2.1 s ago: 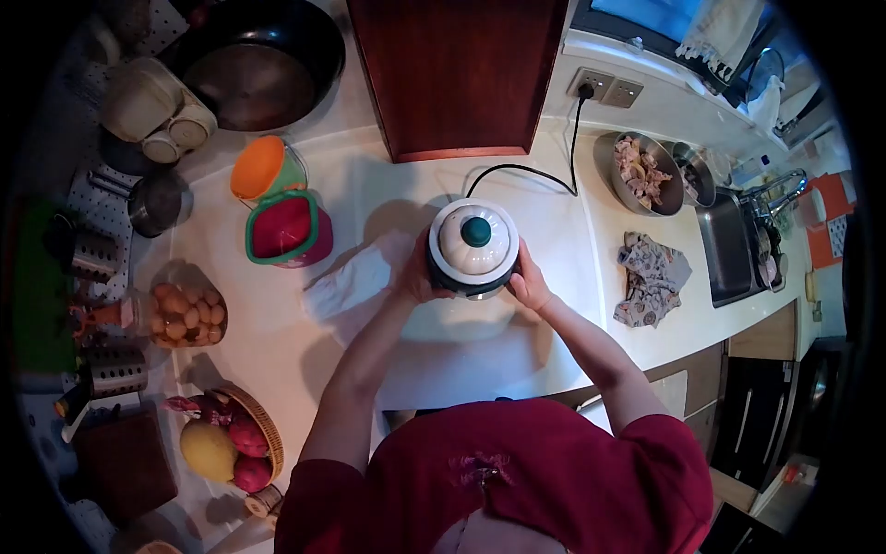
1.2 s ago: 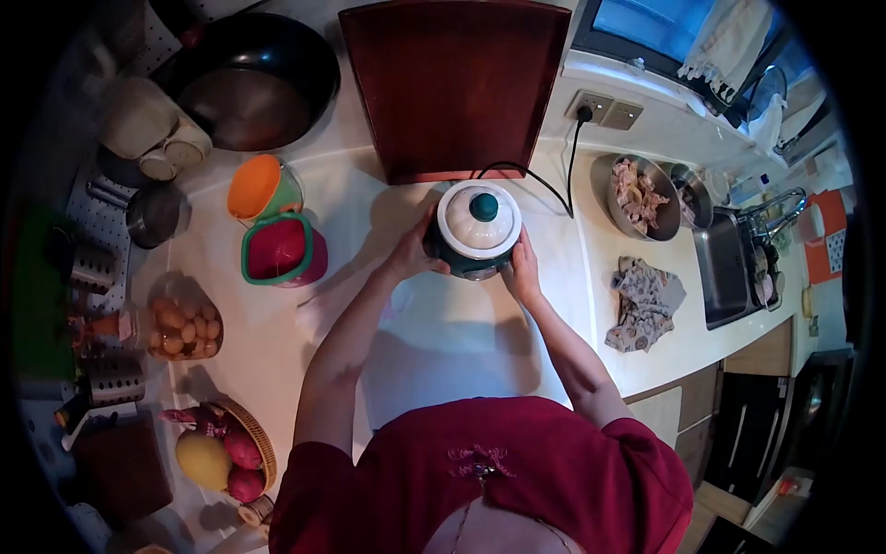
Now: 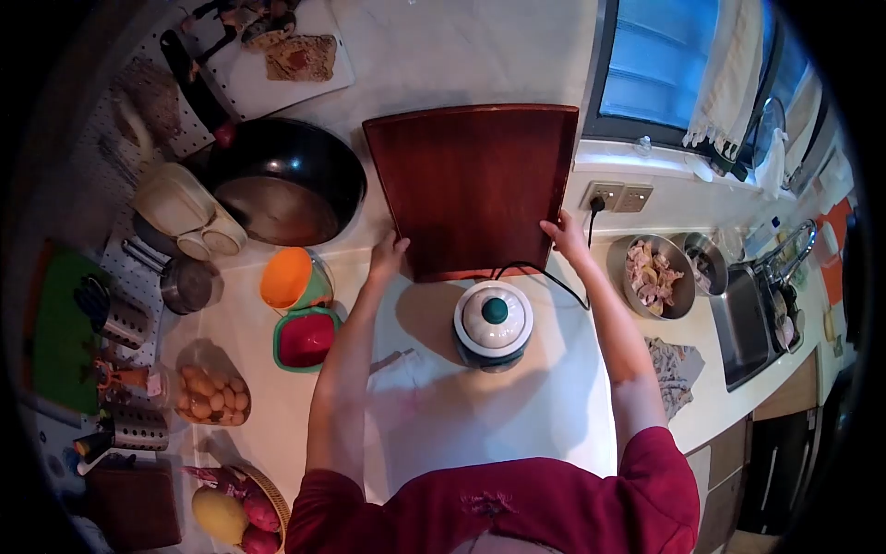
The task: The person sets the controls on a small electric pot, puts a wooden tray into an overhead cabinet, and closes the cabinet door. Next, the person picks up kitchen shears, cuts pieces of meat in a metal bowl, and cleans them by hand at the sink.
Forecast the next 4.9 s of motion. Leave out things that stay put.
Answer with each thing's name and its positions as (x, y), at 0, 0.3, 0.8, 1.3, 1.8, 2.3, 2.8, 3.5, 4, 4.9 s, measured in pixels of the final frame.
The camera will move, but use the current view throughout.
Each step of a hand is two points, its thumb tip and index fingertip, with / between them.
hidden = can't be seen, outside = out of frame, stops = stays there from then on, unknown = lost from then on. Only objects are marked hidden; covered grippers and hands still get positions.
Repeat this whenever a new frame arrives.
red-brown wooden tray: (473, 191) (482, 165) (542, 102) (577, 464) outside outside hidden hidden hidden hidden
left hand: (402, 235)/(398, 229) (402, 222)/(399, 223) (336, 270)/(342, 248) outside/(328, 552) outside unknown
right hand: (540, 221)/(548, 218) (562, 203)/(561, 197) (713, 223)/(707, 200) (732, 507)/(725, 498) outside unknown

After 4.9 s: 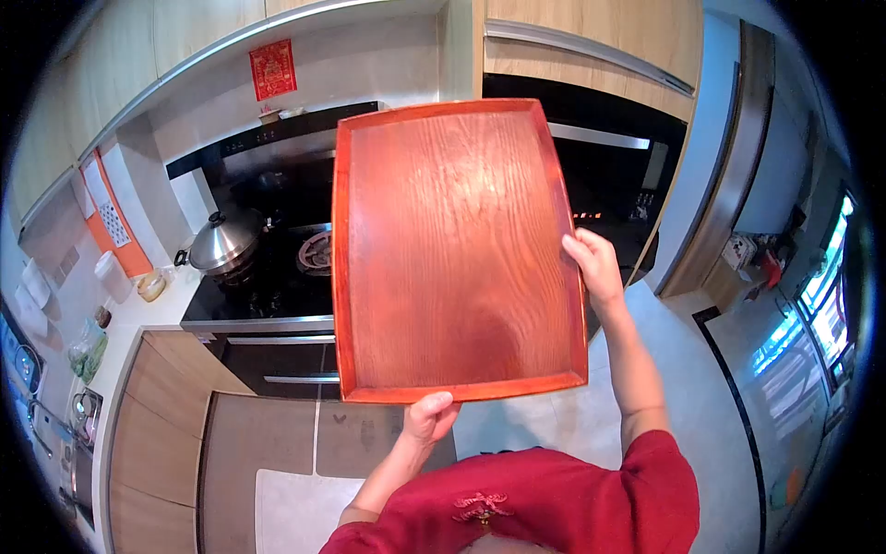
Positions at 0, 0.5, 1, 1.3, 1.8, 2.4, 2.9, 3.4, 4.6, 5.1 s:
red-brown wooden tray: (457, 253) (481, 222) (542, 217) (565, 234) (647, 310) (754, 364) (780, 332) (746, 295) (609, 43) (641, 29)
light wood cabinet door: (595, 28) (595, 28) outside outside (659, 6) (766, 72) (760, 76) (732, 53) stops
left hand: (441, 397)/(454, 371) (477, 360)/(483, 336) (559, 353)/(552, 324) (597, 365)/(578, 334) (637, 464)/(626, 421) (715, 504)/(711, 458) (765, 450)/(752, 414) (745, 418)/(725, 382) (684, 97)/(650, 73) (718, 57)/(681, 16)
right hand: (564, 239)/(566, 255) (584, 132)/(579, 144) (549, 46)/(538, 37) (554, 43)/(542, 37) (699, 87)/(701, 76) (838, 196)/(831, 185) (837, 209)/(832, 199) (803, 218)/(799, 206) (602, 87)/(594, 69) (612, 60)/(596, 48)

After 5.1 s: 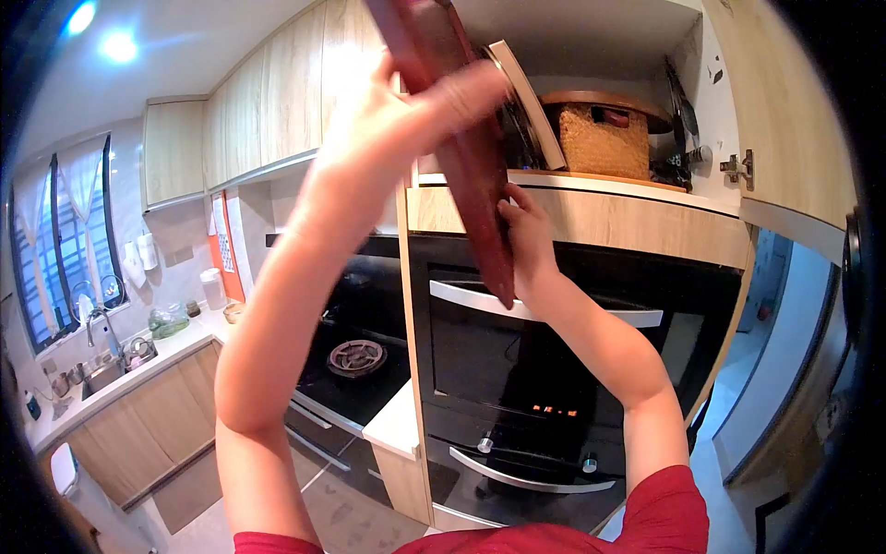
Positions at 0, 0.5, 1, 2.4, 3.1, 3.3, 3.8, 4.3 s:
red-brown wooden tray: (457, 132) (430, 102) (439, 105) (474, 92) (484, 94) (487, 96) (489, 100) (484, 91)
left hand: (511, 88)/(458, 60) (428, 109)/(369, 41) (428, 56)/(389, 13) (487, 102)/(451, 69) (504, 137)/(486, 103) (501, 139)/(484, 100) (497, 150)/(485, 101) (504, 148)/(501, 102)
right hand: (500, 198)/(494, 182) (487, 174)/(489, 157) (516, 112)/(539, 95) (503, 101)/(528, 95) (520, 128)/(542, 106) (512, 118)/(530, 101) (526, 104)/(530, 109) (522, 124)/(530, 117)

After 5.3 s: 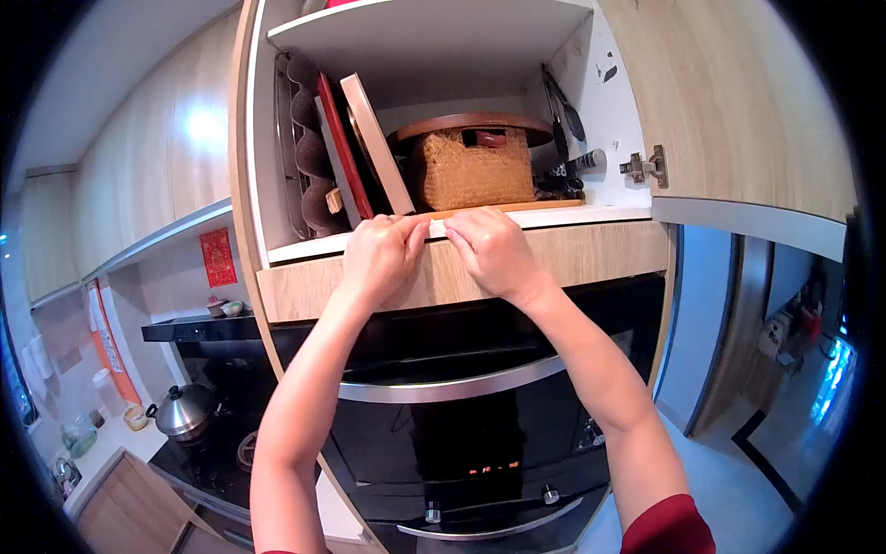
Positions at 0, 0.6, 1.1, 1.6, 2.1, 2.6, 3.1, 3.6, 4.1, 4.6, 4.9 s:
light wood cabinet door: (734, 111) (734, 111) (734, 111) (734, 111) (734, 111) (788, 73) hidden outside (407, 86) (418, 105) (419, 112)
left hand: (423, 227)/(421, 223) (422, 226)/(420, 223) (424, 323)/(429, 252) outside/(455, 551) unknown
right hand: (451, 235)/(453, 229) (455, 231)/(452, 232) (453, 271)/(445, 246) outside/(398, 548) unknown

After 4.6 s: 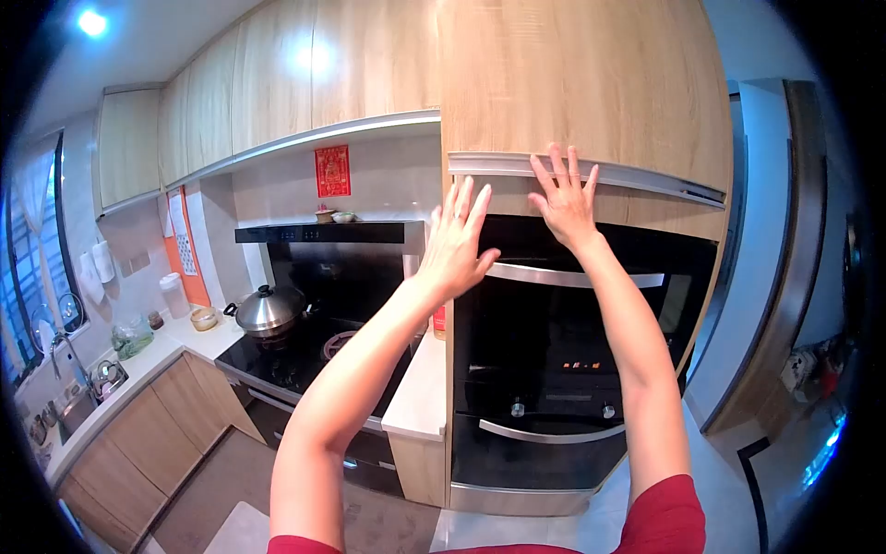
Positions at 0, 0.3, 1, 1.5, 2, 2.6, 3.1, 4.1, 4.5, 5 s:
light wood cabinet door: (581, 86) (584, 92) (587, 107) (600, 97) (600, 97) hidden hidden hidden hidden hidden
left hand: (494, 253)/(486, 187) (508, 218)/(487, 161) (495, 227)/(486, 165) (481, 295)/(494, 223) (365, 471)/(343, 413) unknown
right hand: (532, 196)/(532, 160) (531, 201)/(533, 162) (523, 205)/(533, 162) (513, 215)/(518, 192) (338, 407)/(317, 386) unknown

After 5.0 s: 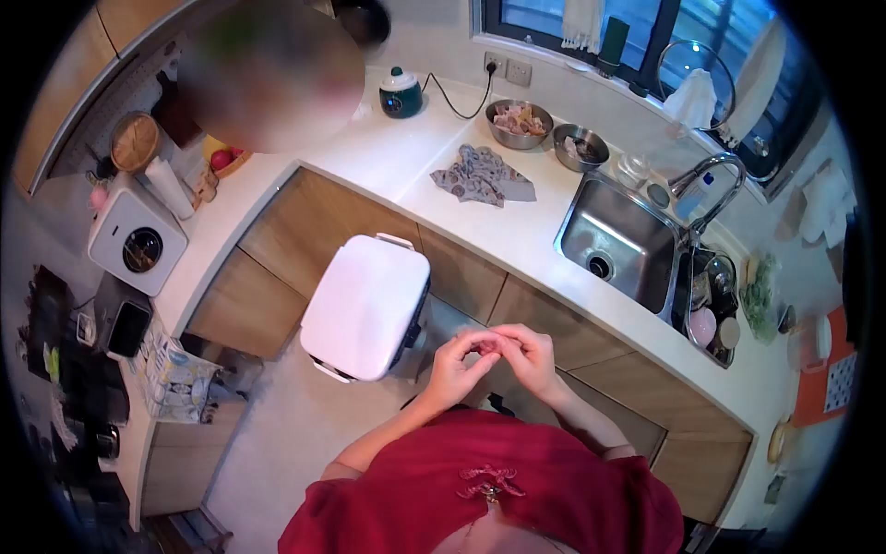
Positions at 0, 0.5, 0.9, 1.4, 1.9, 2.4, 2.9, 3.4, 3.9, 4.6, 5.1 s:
metal bowl with pale and dark meat pieces: (580, 147) (580, 147) (580, 147) (580, 147) (580, 147) (585, 139) (580, 160) (558, 179) (548, 175) (544, 178) (543, 181)
left hand: (493, 357)/(495, 338) (521, 291)/(522, 275) (472, 211)/(471, 198) (477, 192)/(478, 177) (504, 199)/(506, 182) (554, 187)/(550, 173) (548, 204)/(545, 197) (511, 207)/(513, 204) (516, 206)/(511, 197) stops
right hand: (499, 339)/(492, 332) (524, 277)/(516, 271) (489, 195)/(486, 192) (486, 194)/(483, 187) (577, 178)/(577, 176) (587, 161)/(589, 162) (588, 190)/(592, 185) (576, 210)/(575, 202) (564, 207)/(564, 203) (552, 209)/(555, 210) (551, 208)/(553, 212)

